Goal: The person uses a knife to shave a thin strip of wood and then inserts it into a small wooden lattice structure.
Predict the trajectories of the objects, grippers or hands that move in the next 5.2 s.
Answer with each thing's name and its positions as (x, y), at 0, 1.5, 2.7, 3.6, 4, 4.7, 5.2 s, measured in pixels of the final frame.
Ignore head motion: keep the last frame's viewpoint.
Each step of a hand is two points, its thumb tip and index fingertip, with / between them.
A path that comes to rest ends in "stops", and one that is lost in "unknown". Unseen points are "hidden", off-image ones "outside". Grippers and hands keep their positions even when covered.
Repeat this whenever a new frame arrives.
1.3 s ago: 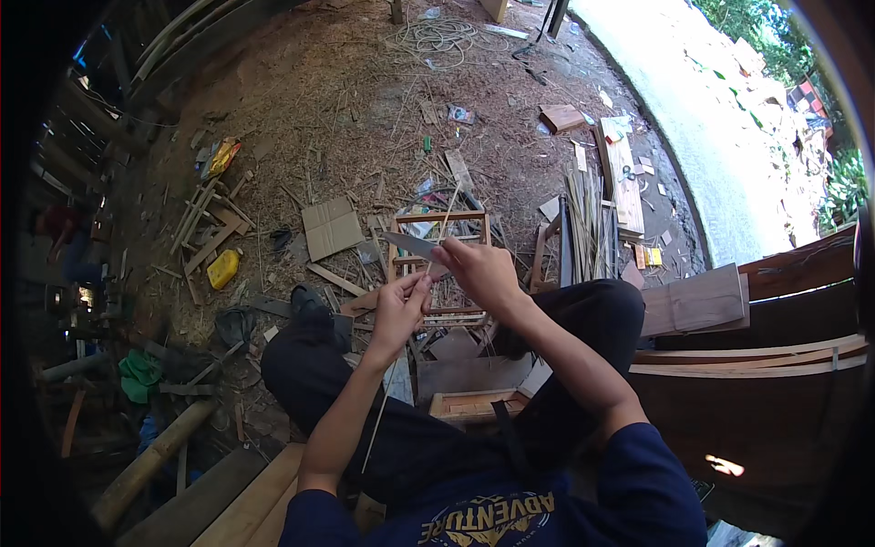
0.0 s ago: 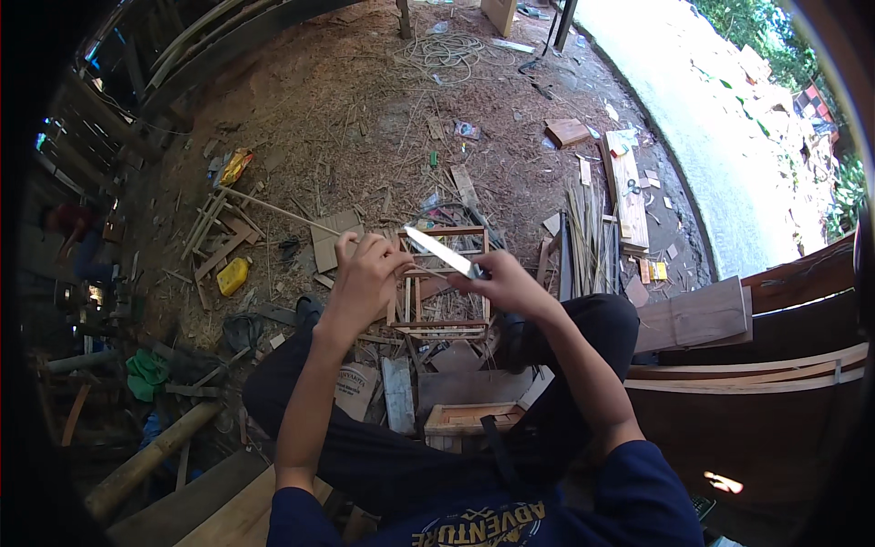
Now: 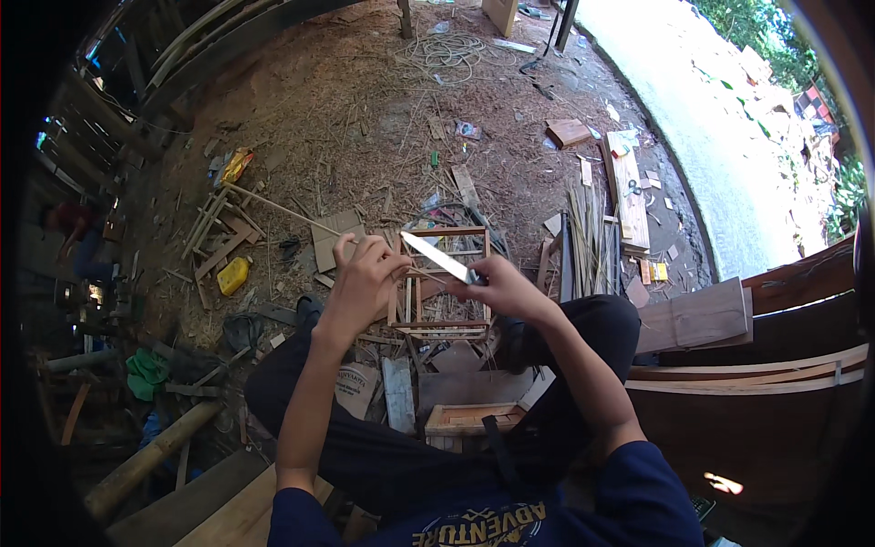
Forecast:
steel knife with dark handle: (447, 261) (424, 252) (414, 277) (405, 272) (400, 284) (411, 287) (449, 242)
long thin wood strip: (332, 231) (429, 157) (448, 175) (409, 189) (436, 173) (445, 184) (428, 188)
left hand: (401, 273)/(405, 265) (404, 273)/(411, 270) (410, 284)/(417, 287) (392, 282)/(398, 268) (405, 286)/(414, 270) (410, 290)/(419, 289) (394, 293)/(403, 280)
right hand: (450, 289)/(462, 287) (440, 264)/(437, 249) (423, 288)/(434, 267) (417, 279)/(430, 263) (415, 291)/(427, 279) (425, 296)/(436, 281) (458, 254)/(471, 244)

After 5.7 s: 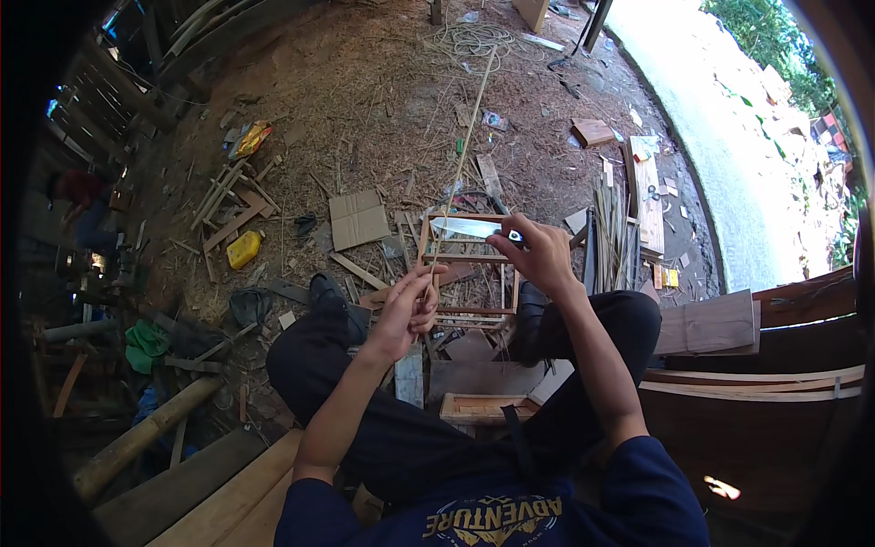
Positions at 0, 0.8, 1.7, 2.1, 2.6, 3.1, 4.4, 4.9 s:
steel knife with dark handle: (481, 228) (484, 233) (475, 244) (485, 228) (493, 223) (473, 243) (479, 229) (462, 256)
long thin wood strip: (462, 156) (474, 139) (504, 163) (497, 163) (488, 165) (463, 164) (452, 171) (475, 212)
left hand: (424, 276)/(442, 268) (436, 260)/(452, 260) (448, 271)/(455, 280) (445, 272)/(452, 282) (435, 273)/(448, 284) (438, 264)/(450, 267) (424, 271)/(440, 275) (452, 281)/(465, 270)
right hand: (490, 242)/(507, 233) (494, 248)/(512, 238) (486, 256)/(501, 244) (494, 242)/(511, 231) (502, 237)/(521, 228) (483, 255)/(502, 245) (488, 243)/(507, 233) (467, 270)/(479, 250)

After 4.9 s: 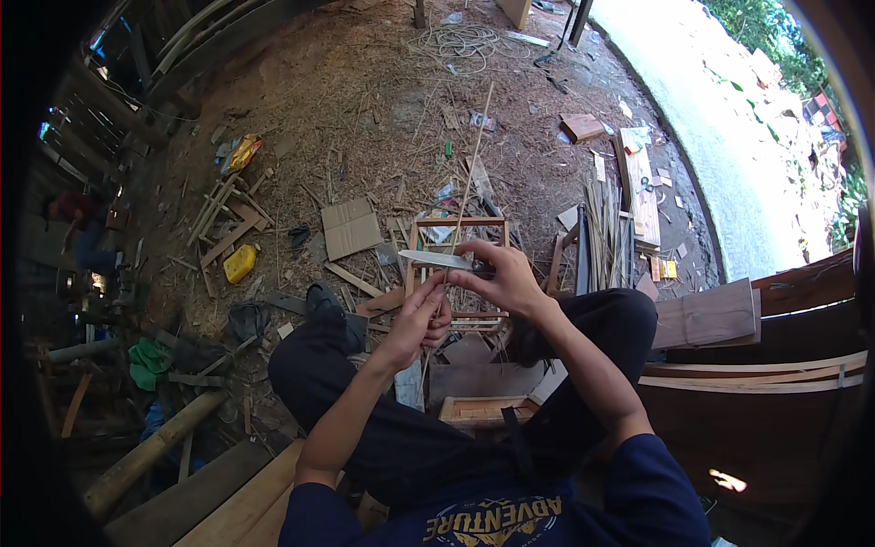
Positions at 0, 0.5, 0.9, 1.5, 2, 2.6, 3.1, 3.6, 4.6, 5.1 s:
steel knife with dark handle: (450, 261) (459, 254) (442, 269) (458, 259) (486, 235) (462, 250) (454, 258) (506, 213) (460, 250) (451, 266)
long thin wood strip: (461, 216) (480, 208) (469, 193) (464, 210) (463, 228) (433, 264) (449, 264) (453, 280) (423, 306) (440, 319)
left hand: (440, 287)/(454, 275) (452, 292)/(466, 289) (441, 285)/(453, 282) (441, 285)/(456, 293) (433, 302)/(448, 309) (420, 270)/(440, 281) (435, 277)/(451, 289) (442, 296)/(453, 311) (420, 274)/(438, 294) (439, 290)/(451, 310)
right hand: (455, 275)/(467, 254) (465, 266)/(472, 249) (451, 281)/(460, 259) (464, 273)/(476, 248) (492, 245)/(504, 229) (467, 262)/(480, 243) (460, 274)/(475, 250) (511, 226)/(525, 215) (465, 266)/(479, 245) (461, 280)/(472, 254)

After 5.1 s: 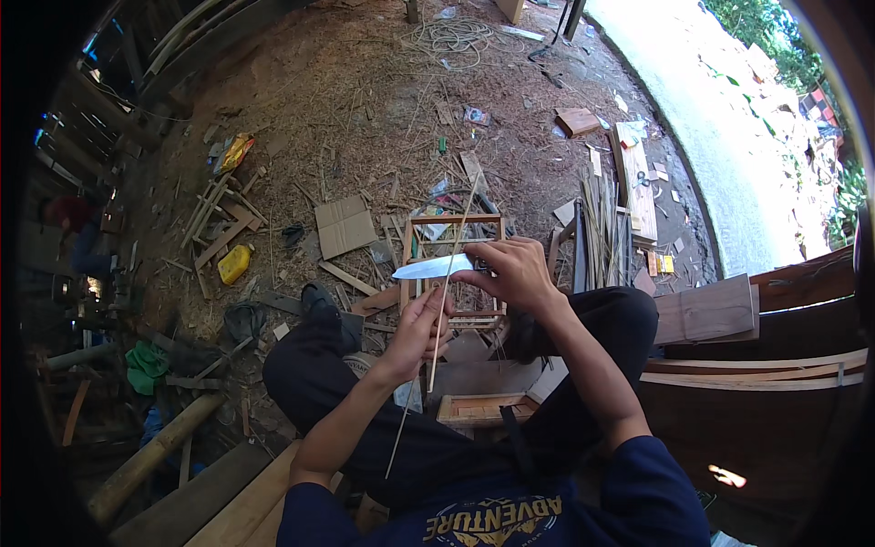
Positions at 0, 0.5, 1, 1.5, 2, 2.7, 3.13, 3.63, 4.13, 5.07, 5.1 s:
steel knife with dark handle: (447, 265) (498, 208) (452, 243) (483, 216) (468, 219) (469, 234) (476, 230) (481, 232) (482, 227) (449, 251) (442, 253)
long thin wood strip: (436, 320) (432, 325) (416, 344) (417, 342) (420, 338) (445, 311) (449, 310) (455, 286) (469, 237) (452, 169) (448, 165)
left hand: (435, 291)/(447, 311) (436, 302)/(446, 324) (425, 286)/(439, 299) (428, 289)/(437, 305) (421, 291)/(445, 282) (437, 277)/(449, 281) (444, 283)/(454, 293) (450, 291)/(463, 299) (441, 284)/(456, 289) (432, 281)/(443, 284) (430, 279)/(440, 281)
right hand: (457, 280)/(468, 253) (503, 222)/(519, 212) (461, 258)/(475, 242) (492, 225)/(507, 216) (474, 233)/(488, 231) (455, 253)/(462, 270) (457, 256)/(455, 265) (462, 251)/(465, 264) (462, 246)/(461, 261) (454, 261)/(466, 224) (450, 265)/(467, 219)

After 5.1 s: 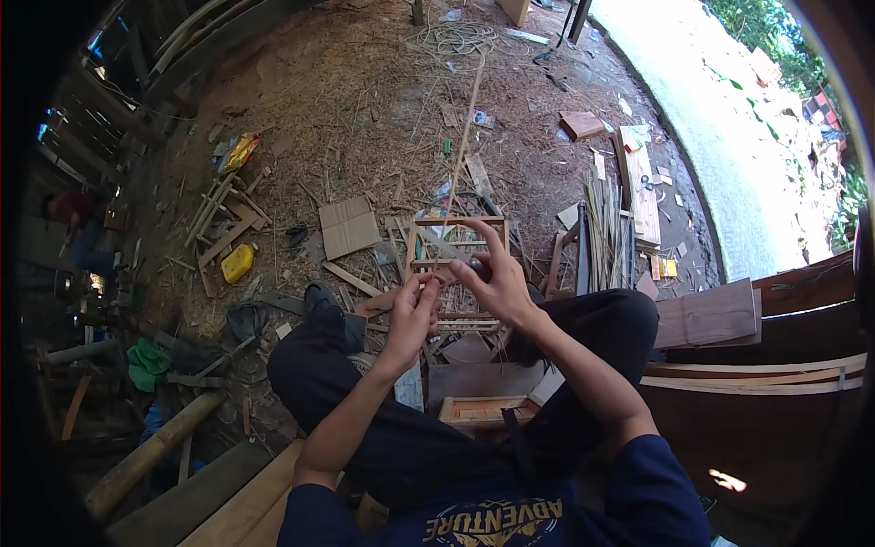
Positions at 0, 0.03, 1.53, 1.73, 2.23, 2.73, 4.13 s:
steel knife with dark handle: (453, 253) (445, 255) (504, 210) (473, 224) (432, 277) (441, 274) (468, 228)
long thin wood strip: (457, 171) (452, 167) (489, 169) (463, 156) (469, 162) (466, 174) (525, 166)
left hand: (435, 282)/(446, 285) (433, 280)/(443, 283) (437, 299)/(449, 297) (422, 284)/(436, 280) (430, 284)/(436, 294) (434, 287)/(440, 284) (450, 293)/(456, 298)
right hand: (457, 263)/(469, 226) (454, 267)/(470, 222) (508, 218)/(537, 189) (477, 239)/(503, 199) (439, 289)/(460, 253) (448, 288)/(473, 252) (478, 245)/(479, 238)

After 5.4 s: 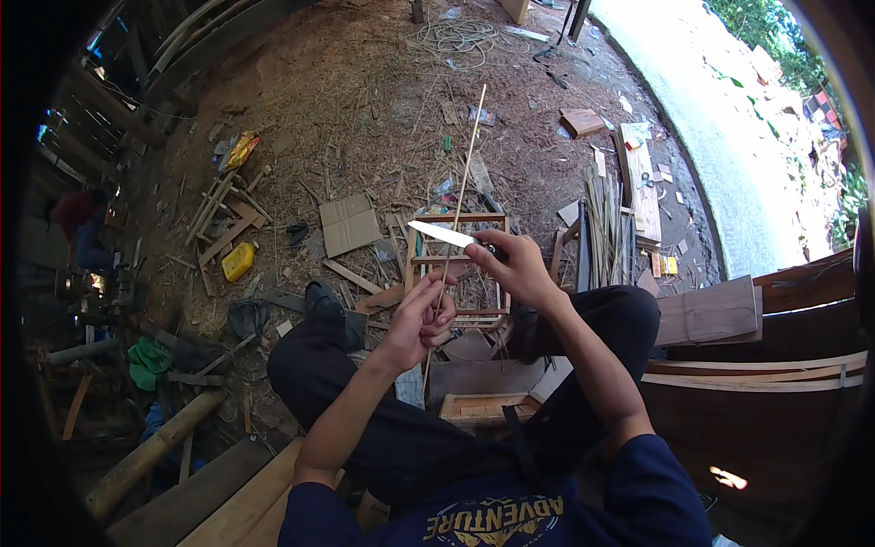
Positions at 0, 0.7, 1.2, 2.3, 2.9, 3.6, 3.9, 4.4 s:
steel knife with dark handle: (455, 238) (461, 241) (454, 246) (433, 279) (442, 273) (473, 226) (458, 249) (440, 275)
long thin wood strip: (455, 226) (454, 196) (462, 218) (472, 154) (467, 162) (455, 160) (438, 163) (477, 172)
left hand: (434, 283)/(453, 280) (436, 281)/(454, 265) (446, 290)/(457, 270) (433, 284)/(441, 294) (435, 283)/(437, 298) (422, 285)/(441, 293) (419, 271)/(439, 279) (439, 287)/(449, 295)
right hand: (467, 251)/(474, 240) (466, 255)/(478, 241) (464, 258)/(475, 242) (442, 292)/(449, 269) (449, 287)/(458, 263) (479, 238)/(491, 223) (465, 262)/(480, 244) (454, 291)/(461, 260)

